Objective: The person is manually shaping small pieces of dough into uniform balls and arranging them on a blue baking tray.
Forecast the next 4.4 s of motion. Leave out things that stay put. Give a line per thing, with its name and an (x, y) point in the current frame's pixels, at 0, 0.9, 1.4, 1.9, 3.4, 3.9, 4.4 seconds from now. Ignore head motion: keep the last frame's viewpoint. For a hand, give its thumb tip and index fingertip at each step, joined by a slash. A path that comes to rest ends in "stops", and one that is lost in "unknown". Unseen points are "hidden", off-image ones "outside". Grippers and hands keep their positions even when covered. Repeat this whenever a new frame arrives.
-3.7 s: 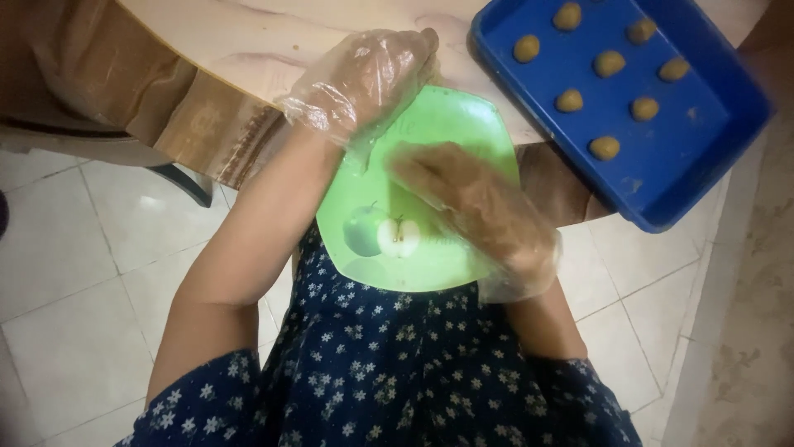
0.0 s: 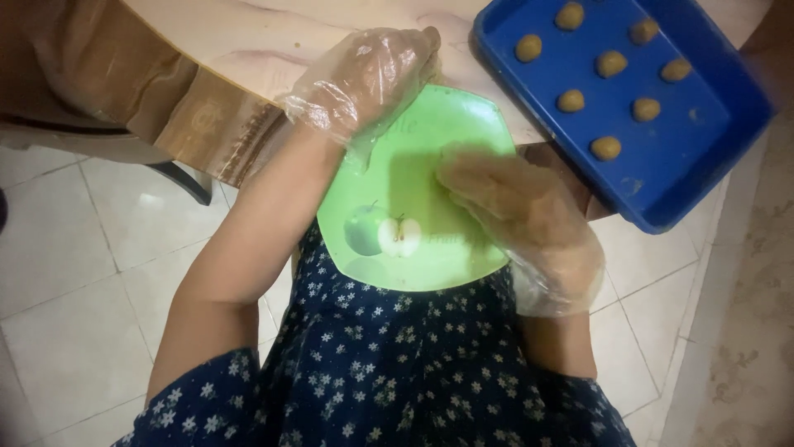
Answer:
left hand: (423, 61)/(415, 64) (415, 62)/(413, 69) (407, 55)/(402, 58) (391, 62)/(413, 53) (366, 101)/(356, 108) stops
right hand: (452, 163)/(445, 157) (437, 192)/(431, 174) (437, 197)/(434, 202) (422, 186)/(407, 168) (428, 170)/(396, 161) (420, 180)/(419, 164) (436, 194)/(425, 186)

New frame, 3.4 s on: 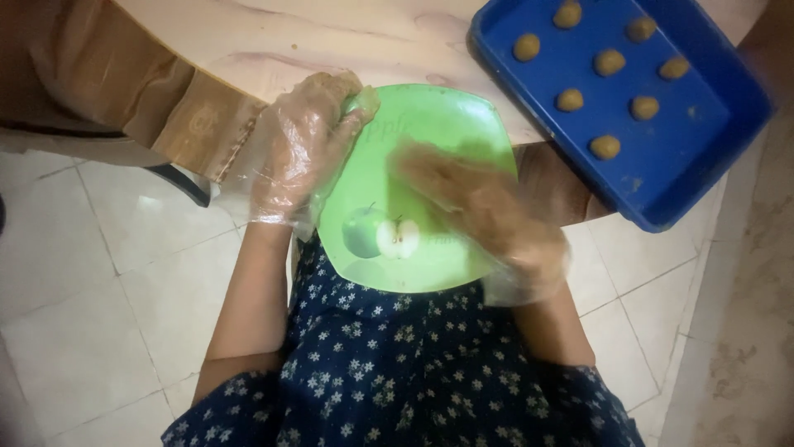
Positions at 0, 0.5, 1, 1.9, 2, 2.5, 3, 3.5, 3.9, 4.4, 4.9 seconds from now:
left hand: (367, 102)/(357, 109) (372, 101)/(358, 107) (371, 98)/(359, 106) (367, 99)/(362, 111) (372, 102)/(361, 99) (369, 99)/(360, 110) (363, 107)/(361, 119) (372, 113)/(362, 91) (372, 112)/(362, 93) (372, 113)/(365, 94) (368, 101)/(356, 107)
right hand: (429, 170)/(398, 162) (422, 180)/(421, 165) (438, 194)/(427, 187) (454, 170)/(426, 163) (458, 214)/(442, 214) (445, 201)/(435, 168) (423, 168)/(382, 151) (454, 168)/(420, 151) (438, 164)/(427, 171) (453, 178)/(417, 165) (428, 160)/(418, 173)

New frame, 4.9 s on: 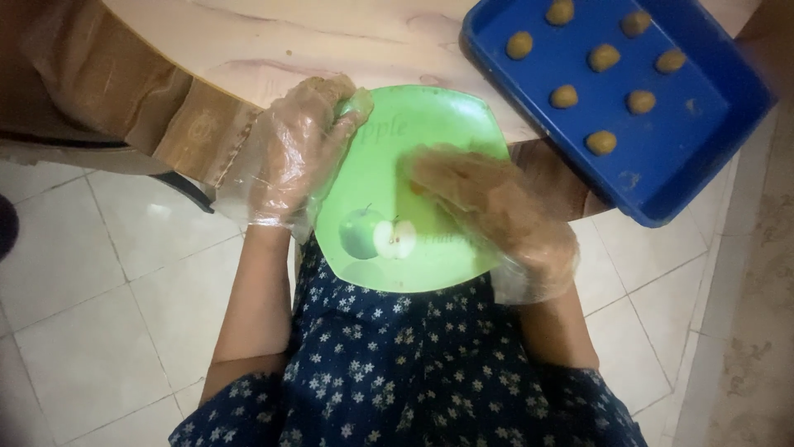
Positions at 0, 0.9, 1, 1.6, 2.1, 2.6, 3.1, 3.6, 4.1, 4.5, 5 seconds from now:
left hand: (361, 107)/(350, 113) (361, 108)/(354, 111) (367, 103)/(354, 104) (368, 102)/(355, 115) (367, 103)/(352, 104) (363, 107)/(349, 120) (361, 109)/(350, 120) (364, 119)/(356, 97) stops
right hand: (423, 164)/(409, 178) (440, 175)/(404, 166) (414, 199)/(409, 175) (418, 191)/(399, 164) (464, 149)/(444, 145) (434, 190)/(413, 167) (425, 203)/(408, 181) (413, 195)/(407, 174) (407, 202)/(411, 184) (409, 202)/(413, 183) (414, 192)/(429, 189)

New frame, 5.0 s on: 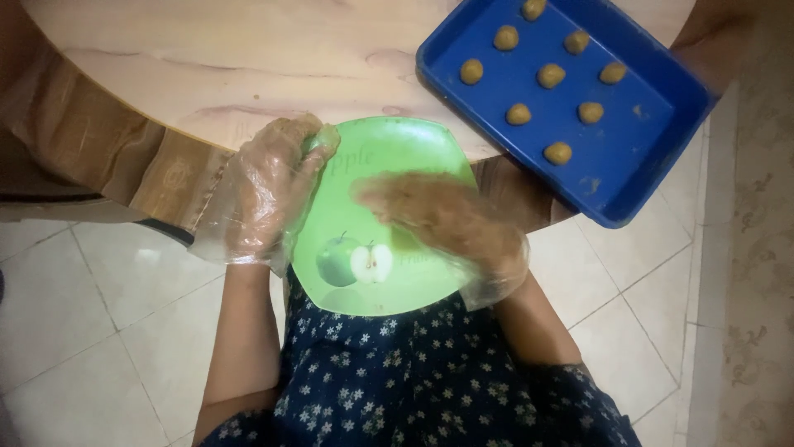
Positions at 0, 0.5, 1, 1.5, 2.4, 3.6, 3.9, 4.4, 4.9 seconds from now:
right hand: (381, 213)/(394, 210) (393, 222)/(402, 226) (393, 215)/(400, 226) (383, 209)/(391, 227) (379, 202)/(386, 212) (398, 207)/(397, 212) (377, 200)/(374, 204) (394, 219)/(388, 219) (375, 218)/(365, 217)

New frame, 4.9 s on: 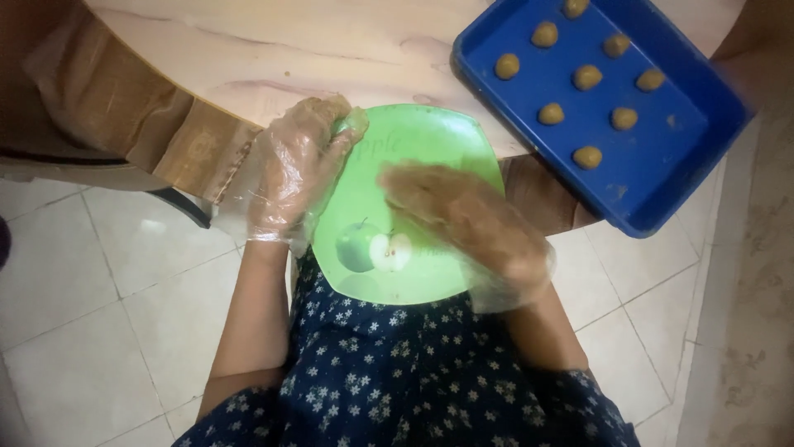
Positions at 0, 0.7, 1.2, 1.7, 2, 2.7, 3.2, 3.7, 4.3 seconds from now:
right hand: (401, 206)/(391, 204) (403, 202)/(398, 209) (439, 207)/(433, 212) (422, 187)/(413, 193) (447, 194)/(439, 198) (464, 195)/(453, 196) (445, 183)/(433, 180) (442, 174)/(431, 167) (459, 173)/(446, 175)

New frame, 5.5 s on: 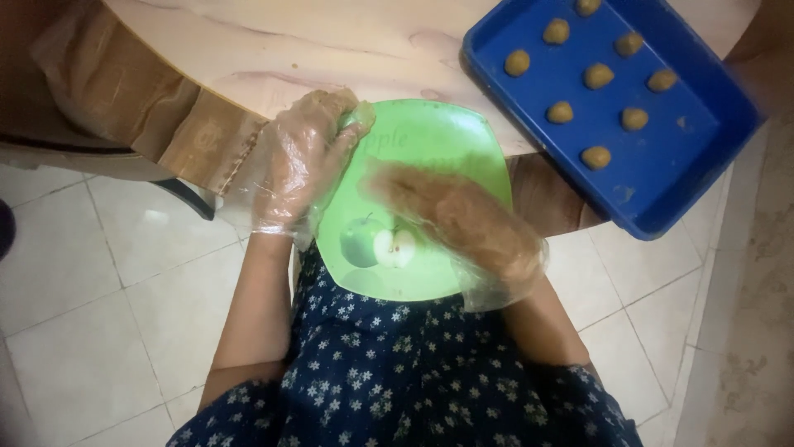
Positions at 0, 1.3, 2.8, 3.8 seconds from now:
right hand: (442, 195)/(382, 192) (410, 216)/(392, 215) (433, 208)/(404, 200) (441, 184)/(443, 221)

